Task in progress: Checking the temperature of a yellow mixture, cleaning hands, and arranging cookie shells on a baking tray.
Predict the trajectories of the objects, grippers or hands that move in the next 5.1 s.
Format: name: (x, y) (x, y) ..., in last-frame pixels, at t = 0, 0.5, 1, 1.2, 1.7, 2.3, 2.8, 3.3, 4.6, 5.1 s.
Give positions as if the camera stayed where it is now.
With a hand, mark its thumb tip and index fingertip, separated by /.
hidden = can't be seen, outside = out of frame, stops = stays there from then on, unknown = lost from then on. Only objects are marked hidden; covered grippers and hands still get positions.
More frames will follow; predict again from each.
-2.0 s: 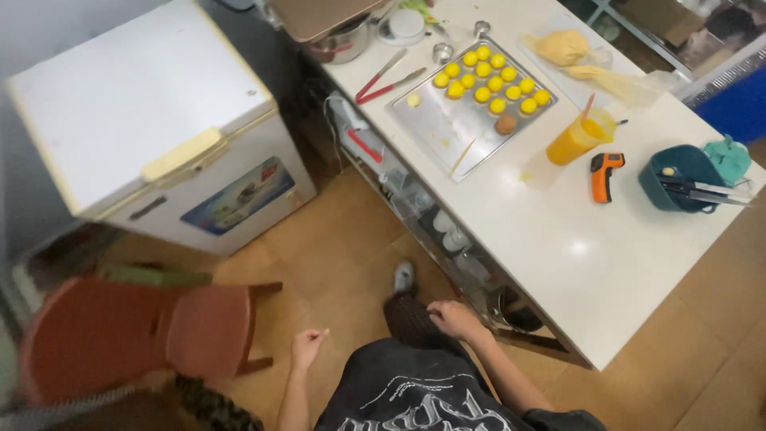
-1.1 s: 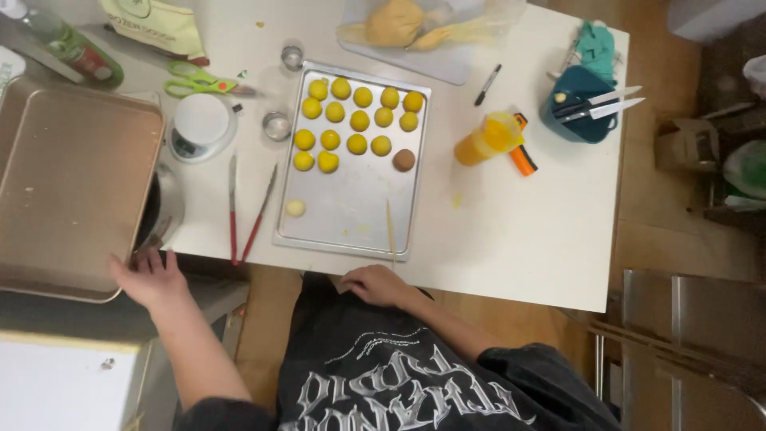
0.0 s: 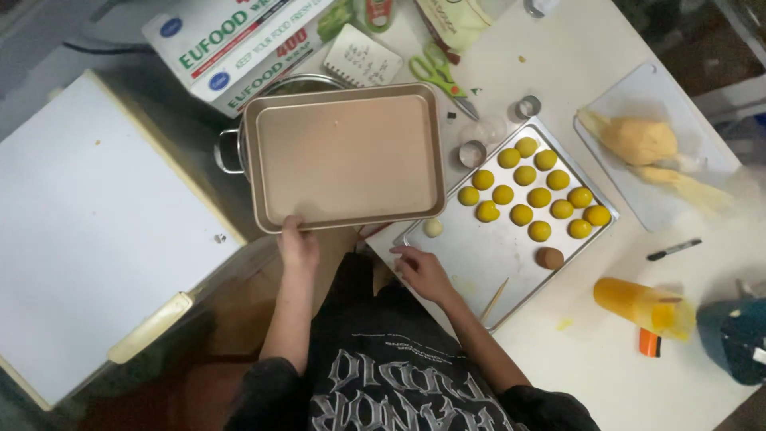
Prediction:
bronze baking pan: (345, 157) (319, 135) (326, 139) (401, 191) stops
left hand: (298, 218)/(293, 217) (283, 221)/(292, 215) (291, 217)/(303, 208) (303, 277)/(311, 262) (328, 384)/(334, 375) (368, 322)/(372, 315) (383, 298)/(387, 294) (407, 330)/(412, 323) (456, 391)/(484, 404) (494, 400)/(514, 409)
right hand: (397, 261)/(392, 251) (390, 180)/(379, 193) (356, 309)/(359, 320) (378, 339)/(379, 330) (431, 303)/(432, 304) (509, 338)/(511, 337) (536, 334)/(543, 335) (522, 362)/(530, 360) outside outside

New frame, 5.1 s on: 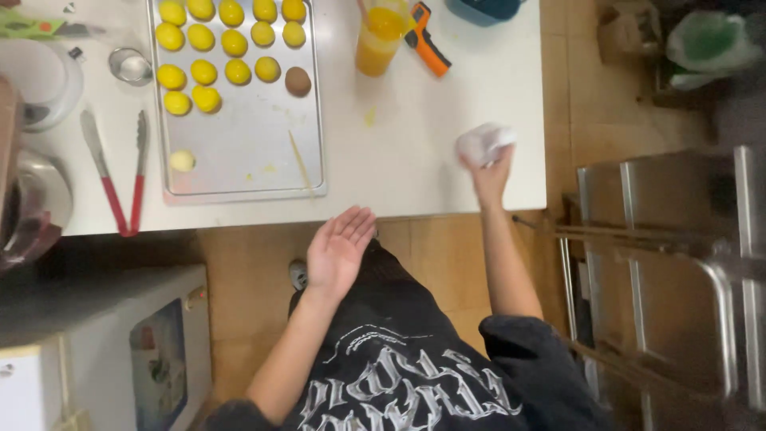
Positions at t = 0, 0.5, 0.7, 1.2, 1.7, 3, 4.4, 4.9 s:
clear sanitizer bottle: (483, 145) (507, 40) stops
left hand: (330, 219)/(357, 209) (340, 195)/(361, 180) (391, 173)/(386, 154) (390, 247)/(365, 219) (309, 366)/(292, 356) (208, 363)/(200, 334) outside outside
right hand: (459, 152)/(494, 128) (500, 77)/(530, 62) (429, 154)/(403, 139) (311, 223)/(279, 259) (232, 376)/(212, 404) (208, 373)/(207, 365) outside outside

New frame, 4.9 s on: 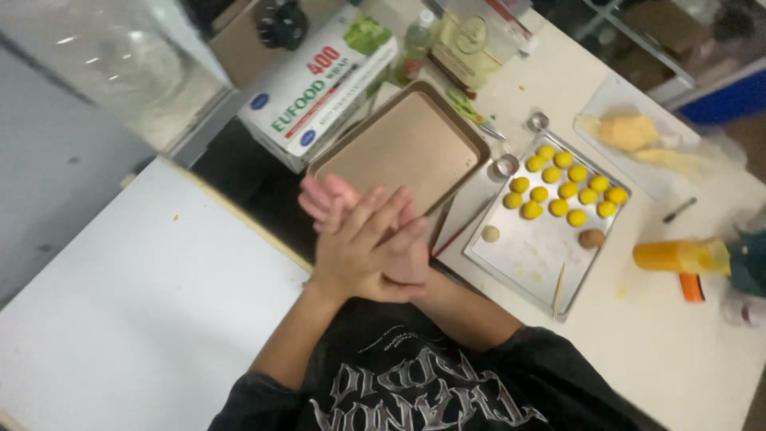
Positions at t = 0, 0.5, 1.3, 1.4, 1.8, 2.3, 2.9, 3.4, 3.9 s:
zip pouch of cookie shells: (476, 42) (476, 42) (532, 46) (586, 80) (566, 324) (678, 359) (649, 344) (648, 338) (674, 341)
left hand: (426, 285)/(419, 209) (254, 257)/(254, 287) (350, 244)/(350, 227) (435, 210)/(439, 198) (579, 300)/(560, 308) (647, 340)/(632, 337) (627, 343)/(625, 340) (632, 337)/(631, 336) (627, 305)/(623, 302)
right hand: (425, 195)/(350, 173) (522, 98)/(520, 120) (551, 40)/(554, 44) (596, 88)/(603, 100) (573, 313)/(583, 331) (703, 402)/(708, 421) (696, 367)/(698, 382) stops

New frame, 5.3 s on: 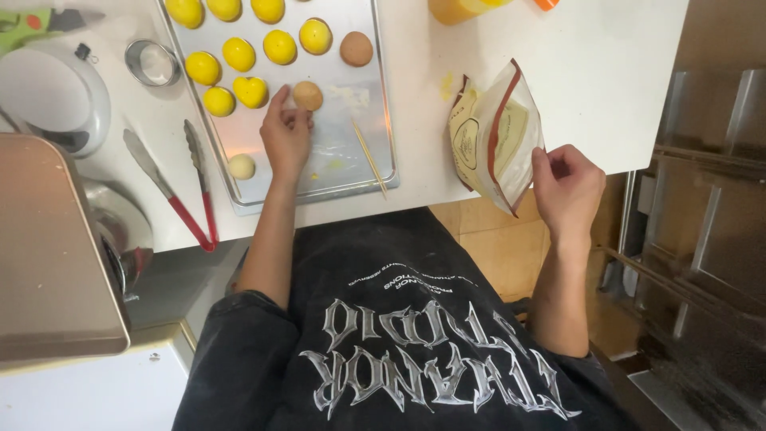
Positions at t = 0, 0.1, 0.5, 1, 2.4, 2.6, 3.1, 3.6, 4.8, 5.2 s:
zip pouch of cookie shells: (496, 138) (494, 137) (480, 128) (468, 139) (469, 132) (469, 132) (469, 132) (469, 132) (479, 131) (477, 139)
round cookie shell: hidden hidden hidden hidden (362, 178) (301, 171) (272, 172) (296, 135) (305, 124) (305, 124)
round cookie shell: hidden hidden hidden hidden (426, 168) (389, 155) (325, 121) (326, 120) (336, 118) (336, 118)
left hand: (303, 108)/(290, 88) (310, 112)/(293, 90) (483, 163)/(485, 157) (450, 128)/(451, 111) (349, 194)/(359, 187) (295, 187)/(292, 184) (268, 179)/(266, 172) (293, 144)/(286, 132) (480, 159)/(489, 149) (462, 156)/(467, 148)
right hand: (539, 151)/(544, 162) (540, 151)/(544, 162) (514, 161)/(519, 165) (517, 163)/(521, 173) (444, 172)/(408, 173) (394, 159)/(386, 155) (334, 126)/(336, 113) (337, 124)/(340, 111) (515, 157)/(533, 122) (525, 163)/(538, 134)

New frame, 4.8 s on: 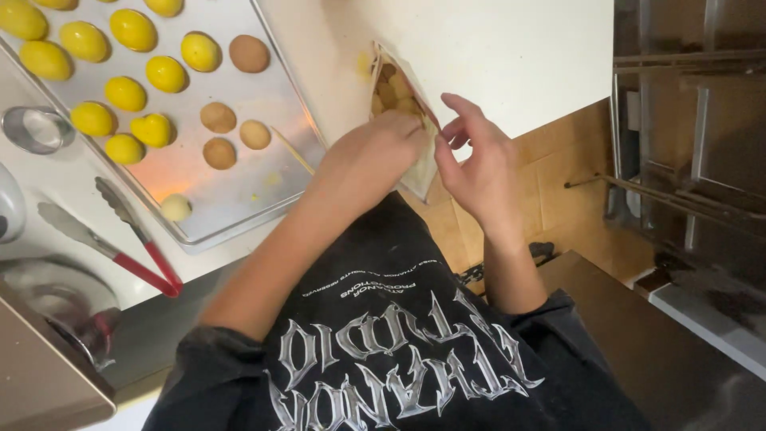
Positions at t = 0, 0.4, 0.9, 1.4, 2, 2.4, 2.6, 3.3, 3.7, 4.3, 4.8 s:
zip pouch of cookie shells: (405, 114) (406, 121) (407, 133) (396, 133) (401, 132) (405, 129) (408, 129) (415, 127) (415, 124) (406, 129) (403, 127)
round cookie shell: hidden hidden hidden hidden hidden (419, 135) (419, 148) (265, 165) stops
left hand: (404, 149)/(412, 136) (407, 137)/(411, 126) (372, 139)/(385, 110) (425, 128)/(418, 119) (427, 128)/(423, 114) (417, 128)/(418, 115) (408, 150)/(416, 132) (252, 165)/(231, 158) (243, 156)/(232, 149) (410, 130)/(411, 120) (416, 115)/(419, 104)
right hand: (441, 137)/(448, 97) (455, 140)/(458, 107) (459, 148)/(460, 120) (453, 149)/(452, 124) (458, 150)/(458, 126) (461, 145)/(462, 119) (462, 143)/(462, 117) (462, 140)/(463, 116) (469, 135)/(465, 124) (461, 141)/(456, 133) (460, 136)/(455, 128)

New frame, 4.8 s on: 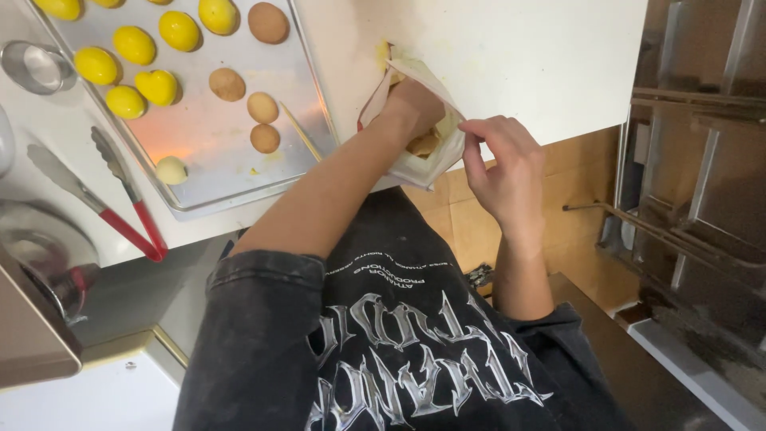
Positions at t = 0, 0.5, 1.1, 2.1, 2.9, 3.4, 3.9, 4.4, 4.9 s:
zip pouch of cookie shells: (413, 120) (428, 117) (412, 124) (418, 123) (426, 120) (435, 116) (427, 113) (416, 116) (424, 114)
round cookie shell: hidden (435, 125) (405, 144) (230, 128) stops
left hand: (428, 111)/(432, 101) (421, 137)/(414, 117) (401, 147)/(405, 120) (210, 141)/(210, 145) (423, 121)/(422, 107) (415, 128)/(415, 118) (432, 132)/(432, 126) (428, 106)/(417, 86) (417, 110)/(420, 99)
right hand: (470, 136)/(466, 127) (480, 126)/(479, 118) (441, 151)/(446, 139) (469, 143)/(473, 125) (471, 154)/(472, 130) (479, 143)/(482, 121) (463, 151)/(462, 140) (463, 149)/(459, 138) (470, 144)/(466, 131)

